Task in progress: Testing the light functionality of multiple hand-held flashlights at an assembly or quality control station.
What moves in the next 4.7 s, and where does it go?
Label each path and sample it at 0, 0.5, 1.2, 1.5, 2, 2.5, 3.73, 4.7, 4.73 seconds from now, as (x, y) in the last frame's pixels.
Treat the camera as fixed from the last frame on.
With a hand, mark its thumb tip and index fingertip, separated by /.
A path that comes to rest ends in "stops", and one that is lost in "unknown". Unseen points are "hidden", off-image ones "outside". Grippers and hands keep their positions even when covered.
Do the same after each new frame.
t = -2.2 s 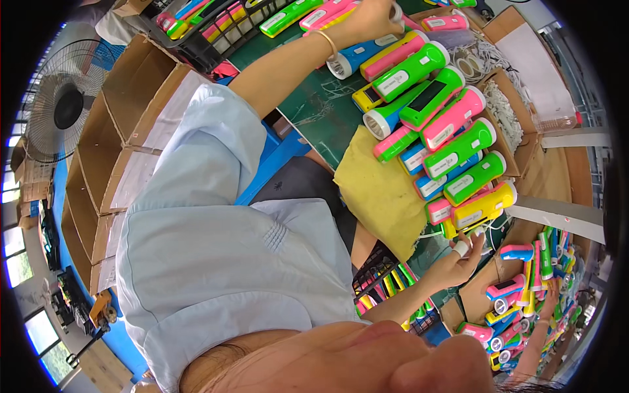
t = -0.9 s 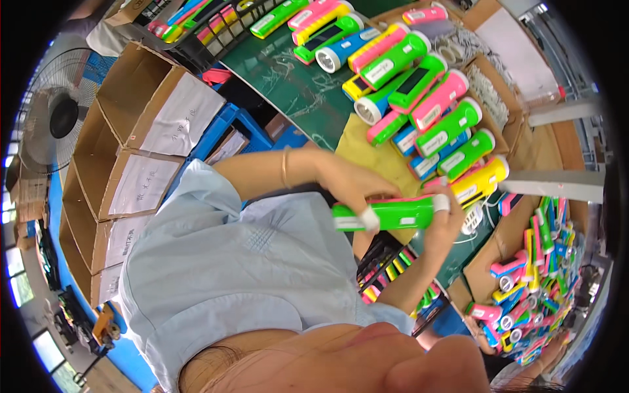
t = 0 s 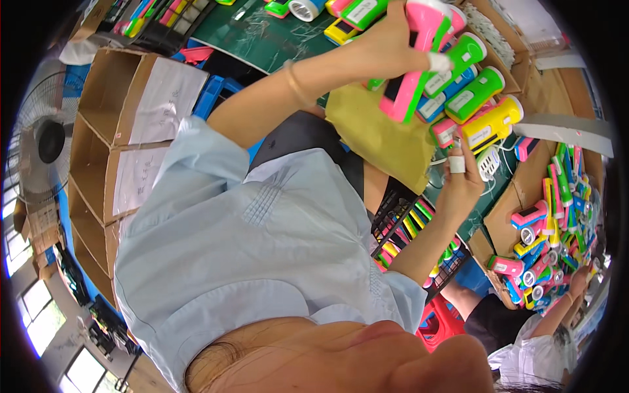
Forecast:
green and pink flashlight: (415, 59) (411, 83) (414, 144) (395, 162) (402, 122) (401, 117) (412, 83) hidden hidden
white charging cable: (437, 162) (427, 110) (465, 176) (452, 184) (439, 158) (468, 181) (450, 159) (437, 181) (437, 181)
left hand: (446, 67)/(417, 14) (430, 51)/(441, 63) (398, 157)/(433, 132) (383, 176)/(419, 133) (406, 146)/(407, 73) (416, 142)/(409, 80) (390, 26)/(425, 50) outside outside
right hand: (453, 149)/(457, 137) (428, 114)/(433, 109) (373, 161)/(402, 132) (400, 159)/(406, 135) (442, 157)/(432, 165) (423, 130)/(425, 133) (398, 102)/(422, 105) (534, 199)/(533, 198) (532, 199)/(531, 200)

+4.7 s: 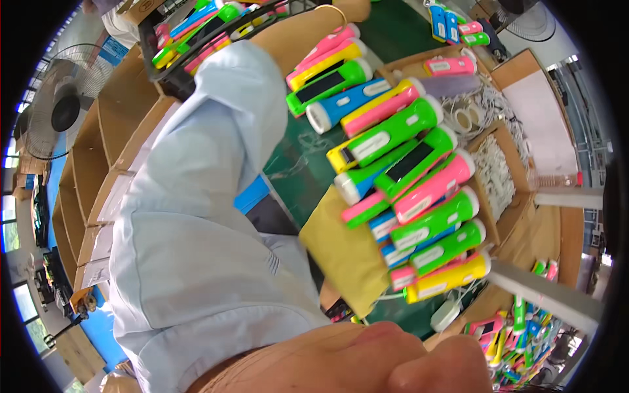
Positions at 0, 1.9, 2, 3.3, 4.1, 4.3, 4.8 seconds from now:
yellow flashlight: hidden (387, 275) (385, 273) (83, 169) hidden hidden hidden
green and yellow flashlight: hidden hidden hidden outside (380, 14) (410, 11) (465, 132)
white charging cable: (390, 297) (393, 281) (392, 281) hidden hidden hidden hidden
left hand: (367, 9)/(364, 2) (421, 265)/(419, 269) (419, 263)/(417, 267) (89, 135)/(79, 126) (381, 21)/(371, 14) (398, 25)/(394, 10) (412, 141)/(431, 109)
right hand: (478, 329)/(479, 327) (425, 311)/(434, 294) (422, 310)/(427, 294) (397, 271)/(399, 258) (372, 278)/(376, 264) (371, 276)/(377, 263) (401, 300)/(417, 282)

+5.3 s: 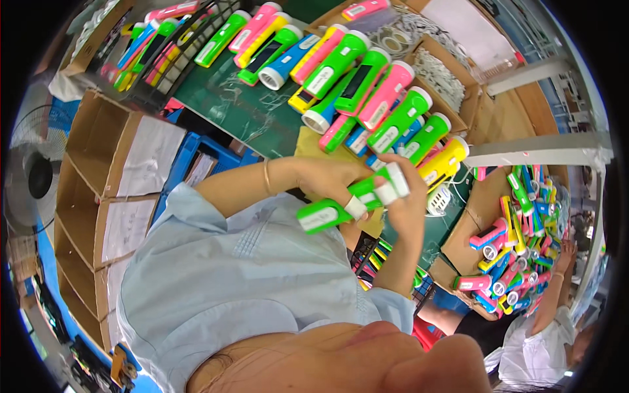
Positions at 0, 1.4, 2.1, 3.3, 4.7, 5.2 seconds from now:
green and yellow flashlight: (354, 199) (365, 194) (368, 167) (425, 271) hidden hidden
pink and yellow flashlight: hidden hidden hidden hidden outside (446, 269)
white charging cable: hidden (390, 148) (431, 225) (388, 219) stops
left hand: (366, 209)/(382, 199) (364, 214)/(373, 186) (390, 165)/(389, 161) (406, 244)/(426, 225) outside (331, 123)/(365, 161)
right hand: (385, 180)/(399, 160) (391, 167)/(384, 164) (411, 170)/(405, 163) (418, 269)/(421, 262) (420, 200)/(424, 194) (437, 195)/(446, 168)

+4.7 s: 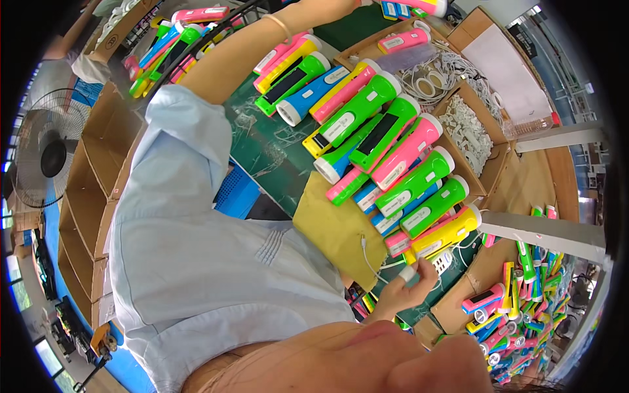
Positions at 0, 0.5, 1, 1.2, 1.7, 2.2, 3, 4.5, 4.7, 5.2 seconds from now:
pink and yellow flashlight: (421, 5) (418, 356) (360, 230) (366, 231) (358, 239) (351, 258) (346, 263) (347, 247) (358, 234) (364, 233)
white charging cable: (371, 265) (371, 265) (408, 284) (406, 283) (414, 289) (425, 290) hidden (426, 281) (422, 286) (412, 282)
left hand: (369, 6)/outside (335, 195)/(368, 227) (382, 216)/(384, 221) (390, 208)/(397, 226) (381, 225)/(381, 232) (366, 271)/(371, 248) (348, 280)/(358, 258) (363, 260)/(369, 240) (387, 226)/(386, 231) (389, 208)/(392, 226)
right hand: (418, 267)/(423, 263) (426, 291)/(445, 262) (363, 249)/(374, 238) (363, 246)/(371, 236) (386, 258)/(387, 243) (399, 235)/(393, 227) (378, 240)/(375, 235) (404, 234)/(394, 225) (400, 252)/(398, 242) (382, 255)/(386, 244)

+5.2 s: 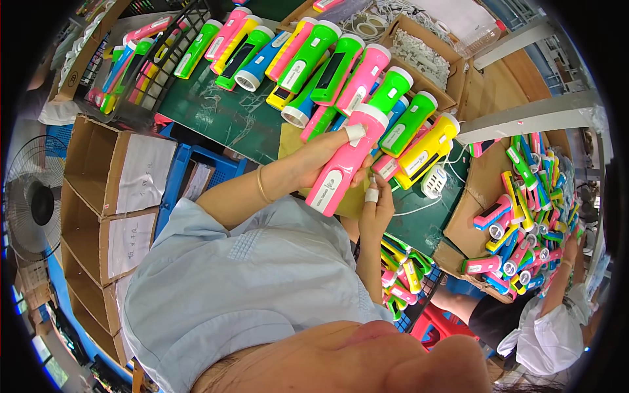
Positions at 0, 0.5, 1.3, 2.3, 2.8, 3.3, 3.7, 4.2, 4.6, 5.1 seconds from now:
pink and yellow flashlight: (346, 160) (348, 168) (349, 179) (355, 169) (349, 150) (343, 158) (360, 74) (369, 108) (364, 115) (356, 126)
white charging cable: (415, 210) (413, 211) (420, 211) (421, 211) (412, 216) (410, 215) (386, 194) (381, 195) (417, 192) (419, 200)
left hand: (361, 127)/(372, 147) (367, 143)/(371, 159) (362, 199)/(359, 156) (347, 190)/(344, 161) (367, 128)/(375, 139) (354, 124)/(368, 145) (383, 78)/(363, 45) (382, 84)/(393, 91) (367, 85)/(384, 95) (355, 90)/(381, 104)
right hand: (375, 186)/(375, 175) (369, 187)/(370, 175) (375, 145)/(362, 144) (368, 147)/(356, 145) (353, 185)/(360, 174) (356, 191)/(359, 178) (400, 165)/(398, 161) (390, 133)/(390, 127) (348, 182)/(354, 161) (352, 187)/(359, 164)

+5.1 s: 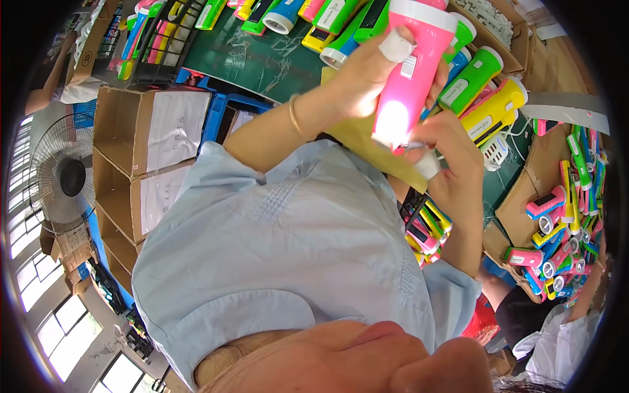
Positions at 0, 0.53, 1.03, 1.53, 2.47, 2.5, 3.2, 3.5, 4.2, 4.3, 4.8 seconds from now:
pink and yellow flashlight: (411, 74) (397, 77) (403, 150) (403, 112) (395, 66) (402, 72) (543, 162) (556, 167) (556, 167) (556, 167) hidden
blue and pink flashlight: hidden hidden hidden hidden hidden hidden hidden (555, 201) (543, 214) (432, 137) (400, 97)
white charging cable: (477, 173) (478, 182) (474, 179) (485, 179) (441, 157) (441, 157) (441, 157) (441, 157) (441, 157) (448, 161) (482, 187)
left hand: (408, 29)/(441, 51) (371, 18)/(425, 47) (395, 160)/(423, 122) (410, 135)/(418, 71) (411, 67)/(418, 38) (411, 72)/(429, 40) outside outside (388, 98)/(417, 125) (398, 128)/(420, 124) (424, 66)/(434, 85)
right hand: (404, 148)/(414, 121) (386, 175)/(388, 165) (417, 135)/(421, 116) (435, 143)/(432, 149) (474, 133)/(477, 109) (450, 122)/(444, 99) (531, 174)/(522, 171) (550, 183)/(558, 186) (534, 142)/(521, 116) (482, 119)/(480, 106) (448, 135)/(455, 115)

